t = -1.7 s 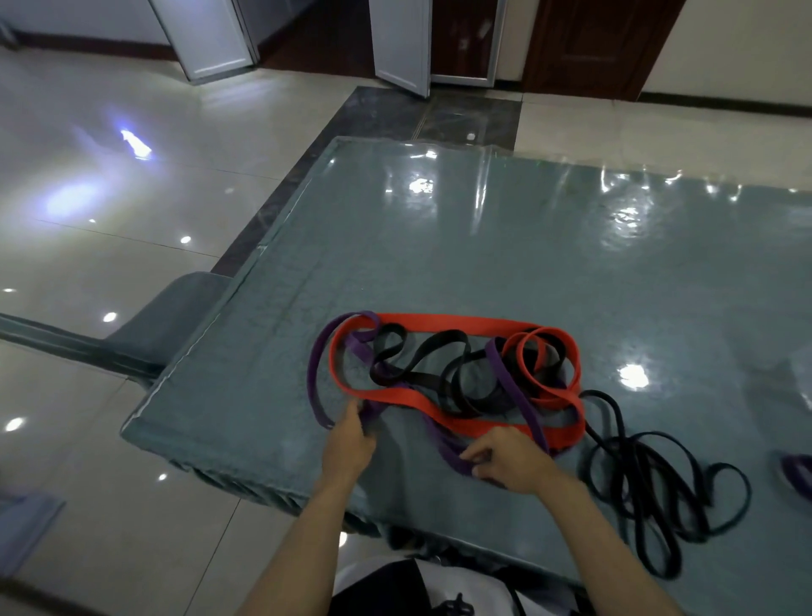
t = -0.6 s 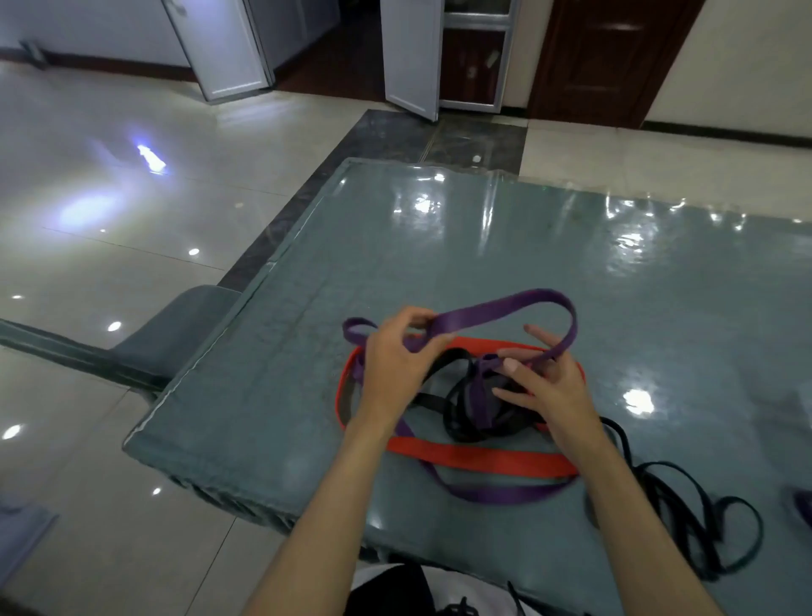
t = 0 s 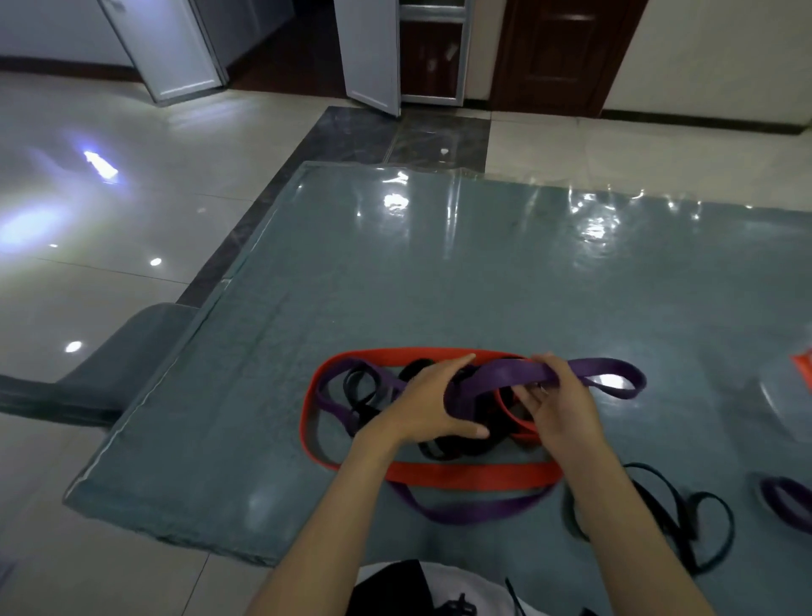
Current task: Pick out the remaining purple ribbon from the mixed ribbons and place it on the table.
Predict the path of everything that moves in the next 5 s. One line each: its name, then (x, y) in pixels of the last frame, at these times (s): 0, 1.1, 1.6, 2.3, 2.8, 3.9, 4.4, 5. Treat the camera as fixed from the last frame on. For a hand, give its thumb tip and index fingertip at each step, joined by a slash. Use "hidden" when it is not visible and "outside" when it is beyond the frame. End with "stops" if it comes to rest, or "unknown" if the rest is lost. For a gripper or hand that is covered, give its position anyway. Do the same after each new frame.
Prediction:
purple ribbon: (488, 385) (478, 359) (477, 356) (476, 374) (461, 390) (456, 394) (475, 389) (481, 384)
wide black ribbon: (438, 419) (438, 419) (438, 419) (438, 419) (438, 419) (428, 435) (412, 423) (445, 425)
left hand: (487, 430)/(474, 360) (354, 360)/(352, 355) (303, 393)/(317, 384) (451, 340)/(426, 332) (445, 343)/(451, 343) (368, 387)/(362, 389) (341, 356)/(346, 354) (458, 424)/(473, 378)
right hand: (538, 356)/(534, 360) (539, 341)/(532, 345) (547, 339)/(541, 343) (513, 349)/(499, 346) (477, 379)/(479, 359) (481, 379)/(483, 364) (530, 368)/(529, 354) (518, 359)/(513, 354)

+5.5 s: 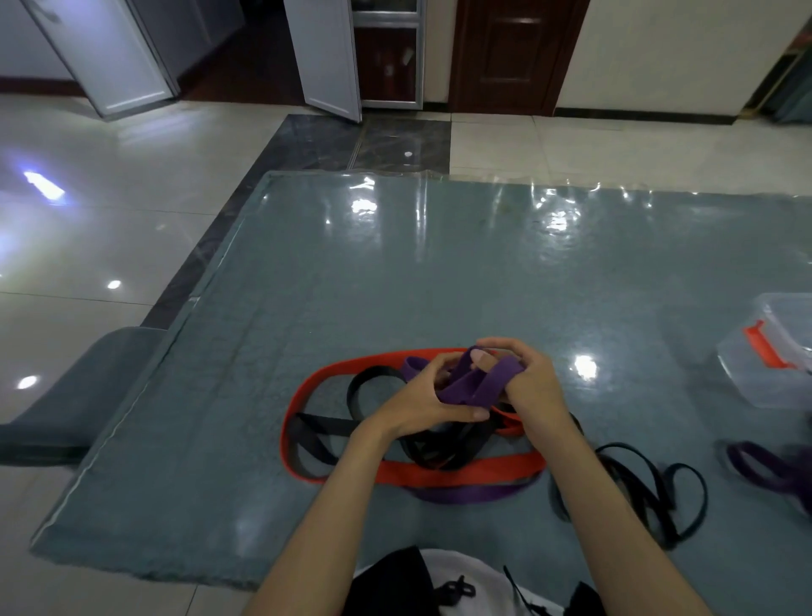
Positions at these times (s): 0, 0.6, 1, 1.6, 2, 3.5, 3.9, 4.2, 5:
purple ribbon: (472, 384) (411, 376) (401, 377) (406, 381) (407, 378) (429, 378) (452, 379) (452, 378) (409, 368)
wide black ribbon: (412, 442) (412, 442) (412, 442) (412, 442) (412, 442) (450, 401) (466, 386) (465, 390) (427, 390)
red ribbon: (416, 419) (416, 419) (422, 416) (449, 422) (451, 419) (437, 414) stops
left hand: (486, 417)/(470, 367) (419, 360)/(419, 358) (401, 358)/(398, 356) (413, 356)/(414, 354) (414, 357)/(414, 356) (438, 367)/(431, 362) (478, 383)/(461, 382) (480, 391)/(465, 382) (433, 361)/(420, 355)
right hand: (476, 353)/(477, 347) (501, 413)/(500, 385) (539, 411)/(534, 403) (557, 420)/(588, 429) (527, 399)/(524, 385) (488, 393)/(496, 379) (504, 393)/(513, 388) (513, 391)/(521, 381) (491, 355)/(485, 344)

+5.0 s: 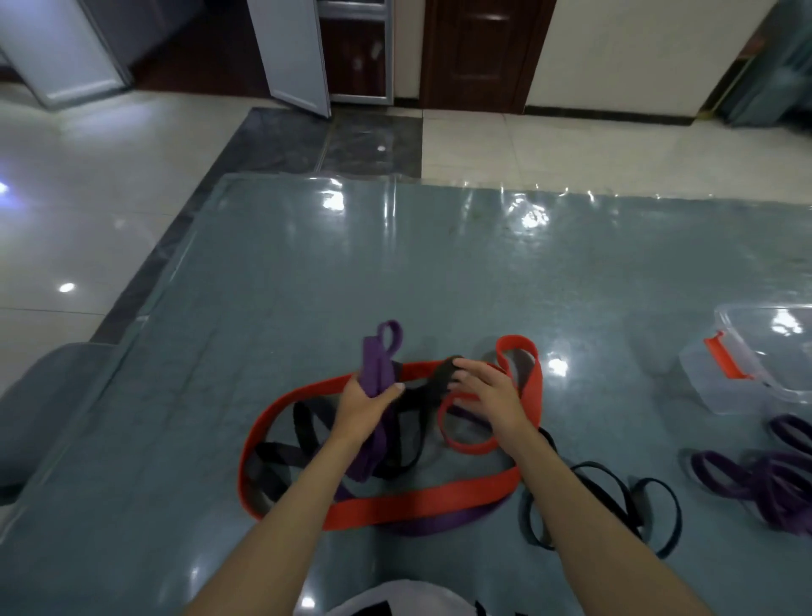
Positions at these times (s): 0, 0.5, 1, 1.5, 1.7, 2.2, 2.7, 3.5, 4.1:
purple ribbon: (374, 394) (396, 409) (390, 404) (364, 403) (343, 398) (305, 379) (296, 364) (413, 377) (481, 420)
wide black ribbon: (391, 425) (371, 433) (371, 433) (371, 433) (371, 433) (371, 433) (371, 433) (371, 433) (358, 439)
left hand: (400, 386)/(386, 379) (417, 417)/(400, 402) (404, 412)/(392, 395) (376, 374)/(372, 383) (346, 368)/(347, 370) (299, 337)/(304, 339) (277, 324)/(282, 323) (416, 365)/(423, 356) (396, 417)/(393, 403)
right hand: (460, 378)/(453, 366) (475, 450)/(472, 432) (544, 401)/(560, 402) (505, 401)/(498, 390) (464, 411)/(455, 401) (485, 420)/(483, 419) (487, 363)/(484, 354) (410, 387)/(432, 333) (491, 379)/(495, 373)

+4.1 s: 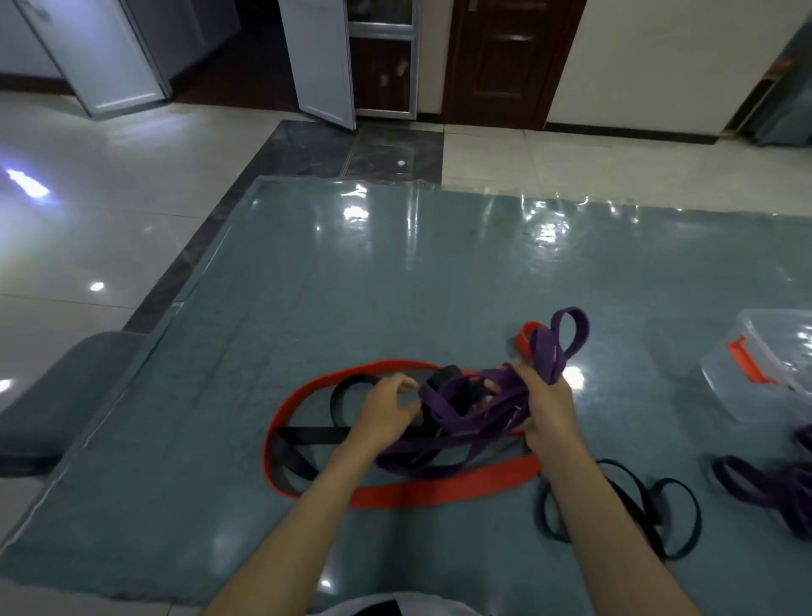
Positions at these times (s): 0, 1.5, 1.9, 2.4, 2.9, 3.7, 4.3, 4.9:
purple ribbon: (501, 404) (524, 390) (524, 379) (520, 373) (510, 357) (494, 355) (473, 368) (508, 343)
wide black ribbon: (381, 419) (370, 390) (363, 371) (350, 406) (338, 406) (361, 408) (374, 421) (353, 418)
left hand: (418, 400)/(415, 388) (355, 370)/(382, 350) (341, 329)/(357, 310) (332, 369)/(353, 364) (319, 369)/(330, 364) (352, 361)/(365, 352) (340, 392)/(363, 372) (525, 397)/(444, 289)
right hand: (512, 364)/(515, 360) (545, 371)/(567, 366) (546, 366)/(568, 363) (537, 356)/(559, 344) (540, 333)/(557, 321) (493, 344)/(503, 330) (472, 363)/(497, 316) (501, 312)/(514, 286)

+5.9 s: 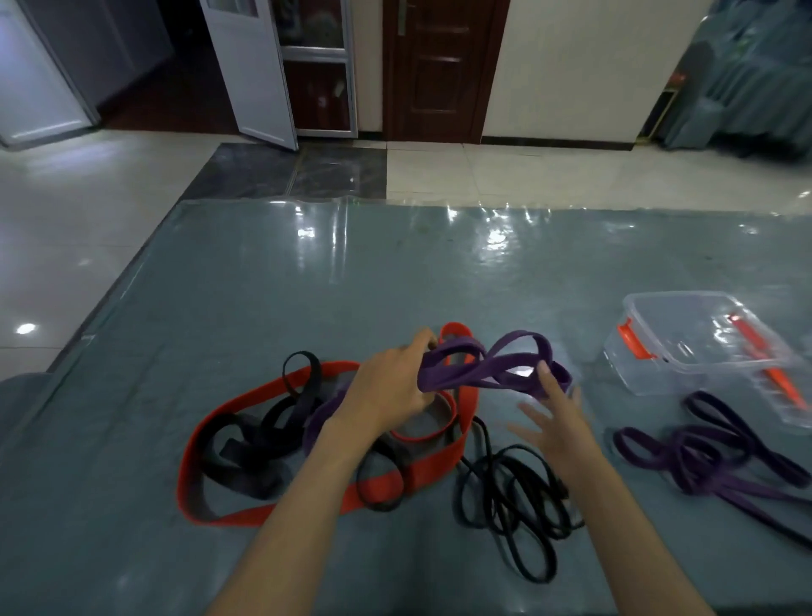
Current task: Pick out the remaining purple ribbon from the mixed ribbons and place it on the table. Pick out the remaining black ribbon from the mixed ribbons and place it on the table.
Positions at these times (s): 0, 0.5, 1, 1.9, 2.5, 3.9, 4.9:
purple ribbon: (438, 375) (461, 430) (510, 457) (628, 458) (615, 460) (700, 450) (700, 450)
thin black ribbon: (514, 495) (514, 495) (514, 495) (514, 495) (514, 495) (528, 490) (546, 458)
left hand: (434, 386)/(432, 348) (545, 422)/(534, 391) (611, 462)/(610, 424) (735, 441)/(729, 428) (727, 466)/(706, 427) (520, 509)/(503, 468) (425, 505)/(424, 492)
right hand: (531, 367)/(551, 373) (574, 457)/(550, 378) (621, 463)/(611, 425) (794, 433)/(787, 420) (790, 458)/(767, 402) (529, 530)/(532, 452) (556, 463)/(556, 438)

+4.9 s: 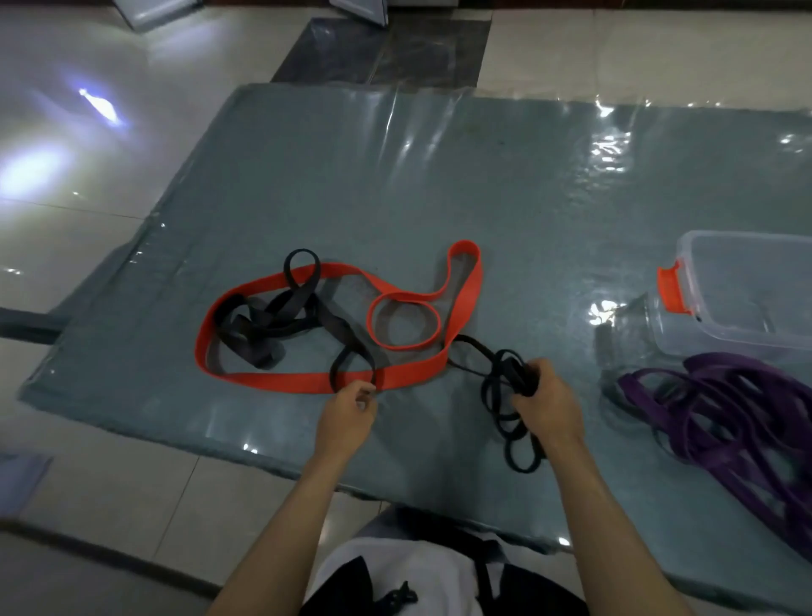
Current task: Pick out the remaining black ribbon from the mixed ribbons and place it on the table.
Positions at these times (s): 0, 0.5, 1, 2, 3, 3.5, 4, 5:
wide black ribbon: (282, 320) (284, 320) (277, 321) (285, 322) (289, 323) (296, 314) (324, 301) (590, 437)
thin black ribbon: (511, 391) (497, 318) (396, 322) (374, 308) (364, 316) (365, 317) (360, 302) (645, 503)
left hand: (370, 402)/(375, 392) (356, 339)/(319, 309) (278, 324)/(269, 289) (260, 325)/(255, 315) (278, 329)/(269, 309) (274, 320)/(266, 316) (304, 291)/(293, 281) (609, 467)/(631, 415)
right hand: (514, 397)/(525, 374) (492, 338)/(514, 309) (397, 338)/(408, 306) (375, 320)/(381, 288) (363, 331)/(365, 297) (363, 330)/(367, 300) (354, 306)/(368, 273) (633, 483)/(670, 459)

